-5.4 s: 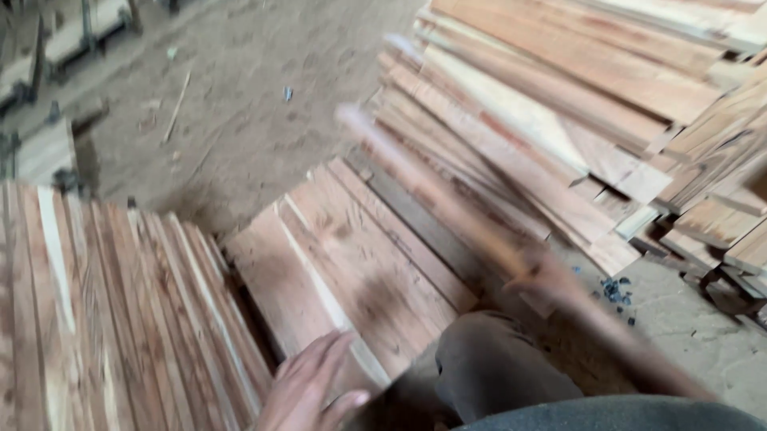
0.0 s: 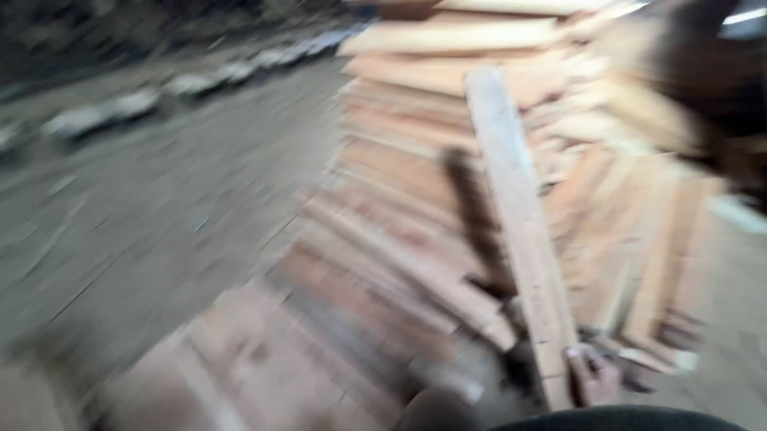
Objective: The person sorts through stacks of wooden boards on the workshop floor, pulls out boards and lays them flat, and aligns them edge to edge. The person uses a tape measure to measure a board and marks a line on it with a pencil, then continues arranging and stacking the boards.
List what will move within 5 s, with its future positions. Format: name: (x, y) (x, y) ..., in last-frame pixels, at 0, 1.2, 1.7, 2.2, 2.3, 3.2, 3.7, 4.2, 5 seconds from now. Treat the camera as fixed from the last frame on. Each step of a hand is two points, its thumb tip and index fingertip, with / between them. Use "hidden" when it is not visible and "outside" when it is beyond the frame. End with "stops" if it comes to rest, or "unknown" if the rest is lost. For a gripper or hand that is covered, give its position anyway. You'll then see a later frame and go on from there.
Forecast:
pale board with dark knot: (521, 233) (352, 349) (430, 238) (439, 237) (439, 237) (439, 237) hidden hidden hidden
orange-brown board: hidden (426, 194) (426, 194) (430, 189) (430, 193) (325, 329) (333, 359) (349, 374) (349, 372)
left hand: outside/(322, 413) outside unknown
right hand: (570, 349)/(570, 346) (417, 384)/(409, 379) (493, 262)/(498, 256) (501, 238)/(515, 210) (501, 249)/(519, 225) (405, 419)/(398, 370) outside/(393, 391) (421, 427)/(392, 387) outside

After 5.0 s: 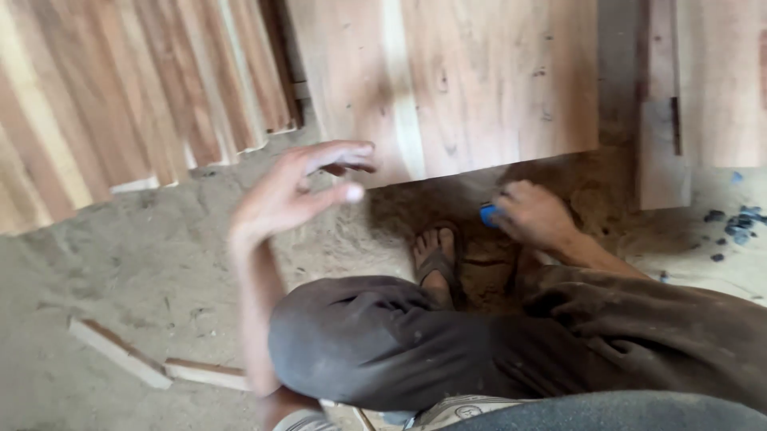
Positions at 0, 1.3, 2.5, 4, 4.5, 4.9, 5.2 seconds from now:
blue tape measure: (490, 215) (625, 131) (615, 136) outside outside outside outside
left hand: (368, 198)/(380, 163) (323, 186)/(311, 178) (330, 186)/(326, 180) (356, 4)/outside (357, 5)/outside outside outside
right hand: (512, 216)/(504, 197) (602, 141)/(604, 135) (603, 144)/(596, 144) outside outside outside outside

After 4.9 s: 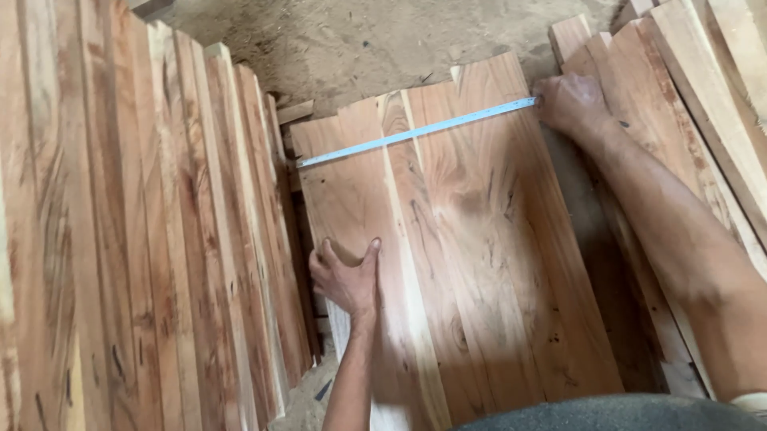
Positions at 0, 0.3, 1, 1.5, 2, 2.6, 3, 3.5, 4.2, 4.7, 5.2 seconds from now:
blue tape measure: (545, 101) (570, 266) hidden hidden hidden outside stops
small black marking crayon: hidden hidden hidden hidden hidden hidden hidden (715, 402) (354, 284) (496, 259) (564, 237)
left hand: (377, 244)/(324, 241) (372, 245)/(319, 236) outside/(363, 401) (410, 428)/(366, 400) (403, 422)/(357, 398) (480, 429)/(465, 377) (493, 417)/(490, 368) (513, 426)/(499, 363) (515, 430)/(510, 371) (510, 427)/(506, 373) (508, 424)/(503, 370)
right hand: (539, 103)/(538, 103) (541, 234)/(536, 243) outside outside outside outside outside (694, 409)/(699, 394) (363, 296)/(357, 293) (499, 265)/(497, 263) (561, 235)/(560, 232)

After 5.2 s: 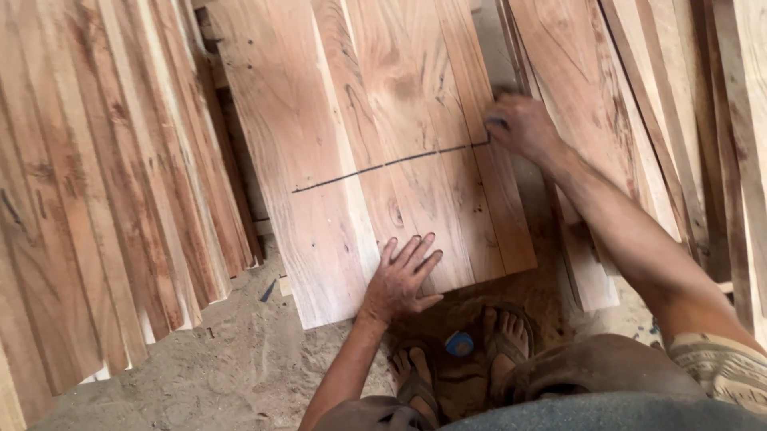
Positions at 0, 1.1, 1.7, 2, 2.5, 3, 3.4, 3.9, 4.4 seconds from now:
small black marking crayon: (490, 126) (359, 148) hidden hidden hidden hidden hidden hidden hidden
left hand: (441, 298)/(437, 252) (446, 299)/(440, 250) (432, 283)/(425, 238) (379, 264)/(386, 225) (470, 339)/(497, 290) (449, 327)/(462, 273) (428, 340)/(442, 279) (422, 331)/(437, 274) (420, 328)/(436, 274)
right hand: (487, 125)/(487, 121) (359, 157)/(365, 156) (555, 320)/(550, 309) (612, 320)/(613, 303) outside outside/(728, 287) outside/(720, 291) outside/(730, 334) (747, 309)/(687, 288)

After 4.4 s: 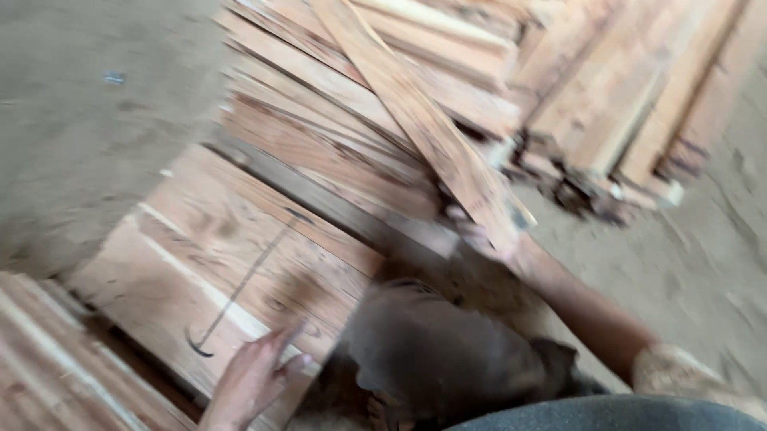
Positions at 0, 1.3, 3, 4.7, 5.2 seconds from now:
pale board with dark knot: (413, 114) (416, 151) (165, 336) hidden hidden
thick tan board with knots: (623, 90) (623, 90) hidden (647, 64) (633, 124)
left hand: (311, 355)/(302, 315) (309, 351)/(297, 313) (242, 359)/(216, 388) unknown
right hand: (484, 183)/(451, 198) (479, 216)/(483, 204) (418, 247)/(405, 233) (615, 156)/(572, 145) (622, 177)/(589, 164)

